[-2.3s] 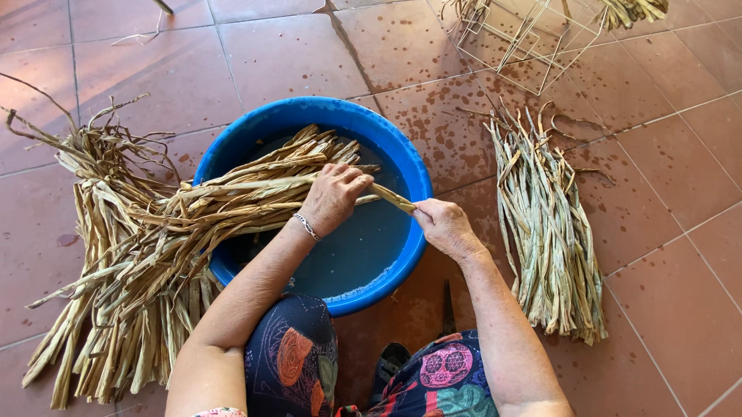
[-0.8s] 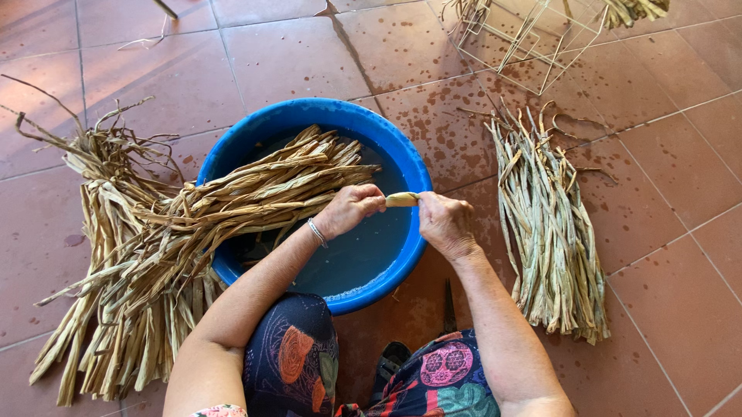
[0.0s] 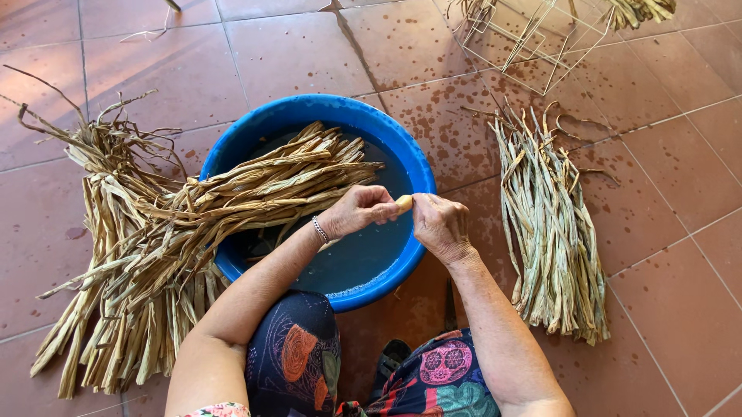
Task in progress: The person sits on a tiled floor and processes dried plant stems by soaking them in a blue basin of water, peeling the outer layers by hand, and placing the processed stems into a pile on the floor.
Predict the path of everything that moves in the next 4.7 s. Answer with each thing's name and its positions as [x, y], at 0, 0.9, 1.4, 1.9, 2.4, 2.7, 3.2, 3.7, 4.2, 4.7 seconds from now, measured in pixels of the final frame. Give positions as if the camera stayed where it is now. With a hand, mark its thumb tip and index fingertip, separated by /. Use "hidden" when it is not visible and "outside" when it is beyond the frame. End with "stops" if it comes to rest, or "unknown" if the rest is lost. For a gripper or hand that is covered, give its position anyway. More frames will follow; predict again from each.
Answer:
bunch of tan dried plant stems: [401, 204] [403, 203] [397, 174] [400, 188] [372, 224] [382, 228] [436, 225] [442, 239] [438, 260] [367, 225]
left hand: [395, 208]/[393, 212] [402, 202]/[402, 195] [366, 181]/[374, 172] [363, 202]/[363, 202] [411, 186]/[414, 180] [427, 193]/[422, 212] [419, 229]/[411, 247] [411, 242]/[406, 255] [385, 252]/[374, 262] [321, 226]/[322, 226]
right hand: [416, 199]/[416, 202] [411, 197]/[411, 202] [444, 195]/[445, 181] [471, 182]/[471, 175] [424, 169]/[414, 166] [459, 164]/[444, 169] [520, 182]/[512, 185] [551, 205]/[551, 201] [599, 228]/[596, 225] [439, 174]/[436, 168]

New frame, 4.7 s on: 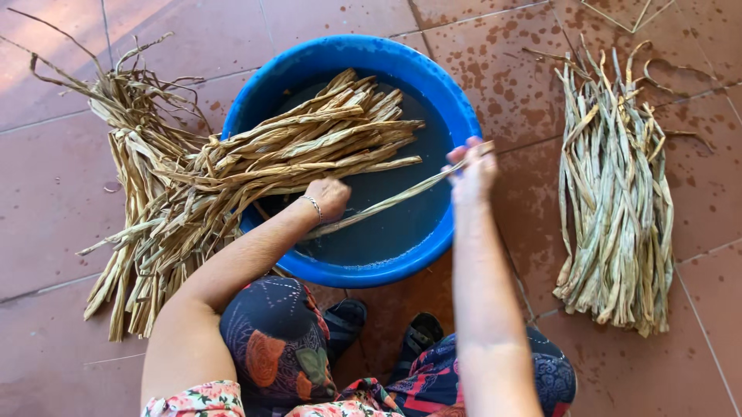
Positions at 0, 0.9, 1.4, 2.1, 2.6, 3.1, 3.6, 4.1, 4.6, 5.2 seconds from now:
bunch of tan dried plant stems: [388, 203] [371, 238] [373, 242] [415, 218] [423, 224] [422, 217] [371, 259] [368, 257] [359, 256] [360, 256]
left hand: [338, 204]/[340, 202] [376, 219]/[375, 197] [400, 195]/[396, 205] [389, 231]/[385, 241] [372, 234]/[369, 246] [333, 220]/[330, 224] [323, 217]/[321, 213] [351, 211]/[351, 206] [383, 202]/[380, 189] [390, 220]/[384, 230]
right hand: [476, 147]/[473, 140] [425, 181]/[416, 178] [409, 187]/[400, 184] [524, 179]/[515, 176] [560, 188]/[558, 183] [575, 180]/[564, 178] [400, 187]/[406, 188] [397, 190]/[393, 193] [385, 187]/[380, 187] [415, 187]/[410, 190]

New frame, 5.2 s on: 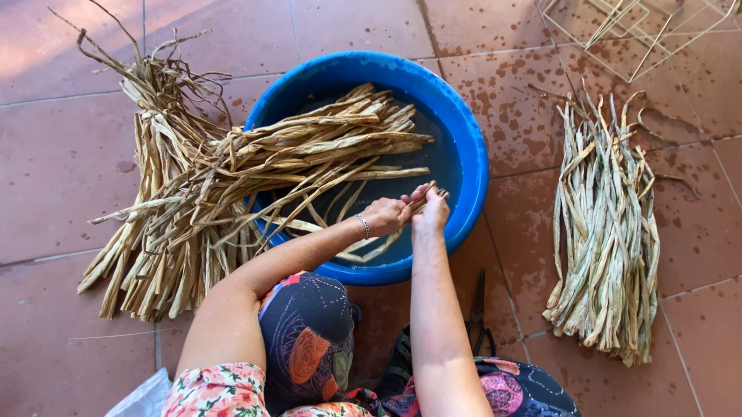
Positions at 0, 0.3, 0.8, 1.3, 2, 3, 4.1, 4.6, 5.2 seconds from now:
bunch of tan dried plant stems: [377, 246] [419, 215] [422, 216] [428, 209] [365, 252] [372, 240] [415, 219] [437, 205] [379, 234]
left hand: [411, 212]/[403, 222] [405, 218]/[399, 229] [402, 220]/[394, 224] [384, 220]/[376, 221] [359, 186]/[355, 180] [387, 176]/[388, 181] [404, 208]/[403, 221] [386, 217]/[378, 223] [354, 236]/[358, 217]
right hand: [432, 187]/[428, 189] [481, 172]/[477, 175] [507, 178]/[507, 176] [563, 195]/[550, 187] [371, 201]/[373, 194] [398, 180]/[401, 173] [470, 169]/[462, 173] [553, 183]/[550, 180] [400, 184]/[402, 177]

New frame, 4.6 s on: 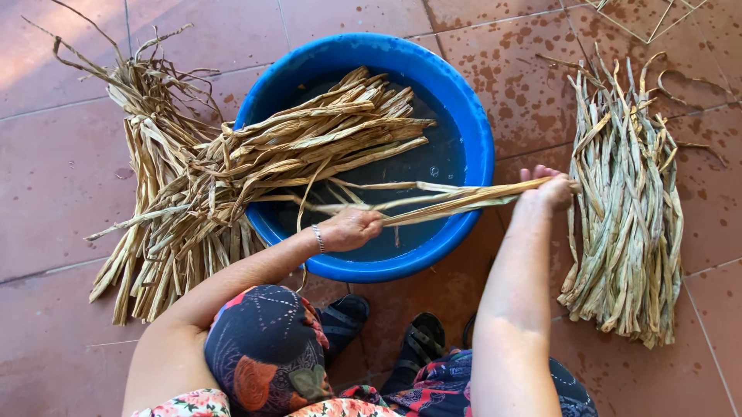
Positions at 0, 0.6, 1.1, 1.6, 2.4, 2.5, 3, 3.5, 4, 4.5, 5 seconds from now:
bunch of tan dried plant stems: [435, 206] [376, 238] [373, 249] [370, 250] [368, 250] [370, 251] [384, 232] [421, 211] [372, 248] [374, 235] [393, 232]
left hand: [379, 225]/[371, 231] [350, 242]/[355, 220] [324, 171]/[322, 166] [371, 221]/[371, 220] [379, 197]/[377, 197] [384, 194]/[385, 198] [390, 206]/[391, 216] [356, 222]/[357, 222] [366, 194]/[362, 189] [390, 197]/[398, 183] [385, 189]/[388, 162]
right hand: [560, 175]/[557, 173] [396, 185]/[397, 177] [398, 182]/[405, 181] [387, 182]/[383, 184] [386, 186]/[389, 187] [386, 184]/[384, 186] [431, 176]/[435, 177] [527, 164]/[515, 166] [402, 191]/[403, 195] [410, 177]/[414, 175] [407, 175]/[407, 170]

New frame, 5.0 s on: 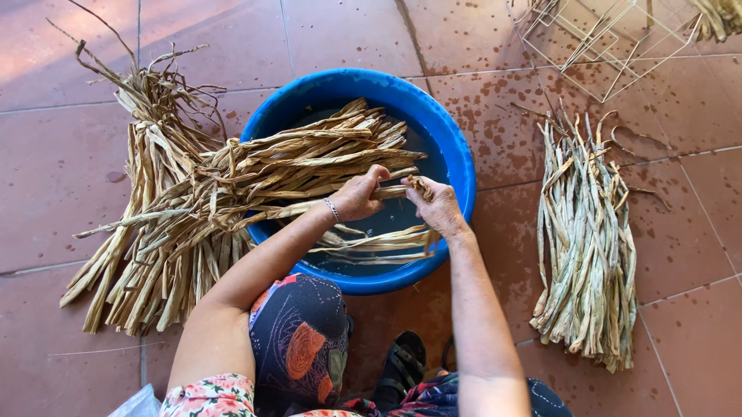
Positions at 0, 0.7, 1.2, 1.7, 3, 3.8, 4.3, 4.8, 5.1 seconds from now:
bunch of tan dried plant stems: [388, 242] [400, 234] [394, 233] [397, 233] [397, 236] [400, 232] [400, 238] [397, 238] [396, 231]
left hand: [381, 203]/[385, 179] [384, 194]/[382, 192] [376, 168]/[374, 161] [396, 190]/[400, 180] [405, 184]/[411, 169] [397, 195]/[407, 183] [378, 179]/[379, 172] [386, 181]/[380, 174] [395, 189]/[395, 191]
right hand: [404, 189]/[404, 186] [421, 182]/[425, 181] [410, 189]/[413, 183] [418, 187]/[426, 189] [430, 160]/[425, 160] [417, 177]/[414, 162] [421, 195]/[423, 193] [414, 190]/[417, 181] [418, 186]/[422, 183]

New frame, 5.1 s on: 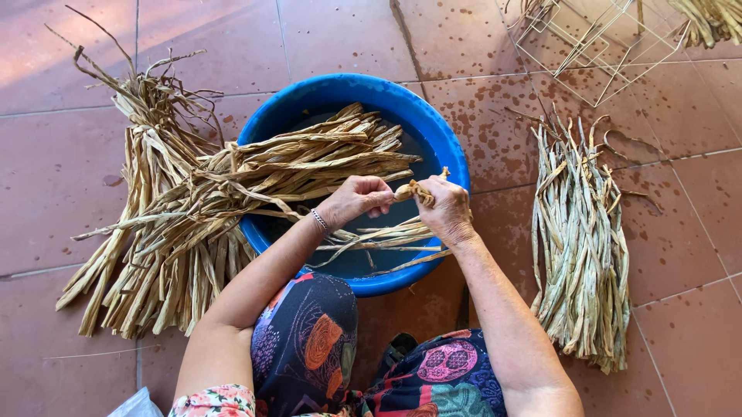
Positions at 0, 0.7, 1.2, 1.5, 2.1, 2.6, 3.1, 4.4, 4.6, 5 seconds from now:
bunch of tan dried plant stems: [392, 235] [386, 235] [400, 237] [403, 242] [424, 221] [409, 235] [416, 234] [453, 233] [454, 231] [453, 240]
left hand: [390, 194]/[391, 196] [402, 202]/[401, 189] [384, 177]/[388, 173] [397, 202]/[404, 196] [372, 211]/[372, 210] [445, 174]/[452, 163] [460, 185]/[452, 199] [448, 238]/[439, 254] [443, 244]/[432, 259] [425, 251]/[412, 267]
right hand: [413, 191]/[417, 189] [405, 194]/[409, 191] [454, 156]/[449, 156] [454, 160]/[446, 161] [517, 161]/[515, 159] [455, 161]/[456, 160] [478, 166]/[463, 166] [548, 207]/[545, 207] [560, 220]/[557, 219] [572, 238]/[570, 235]

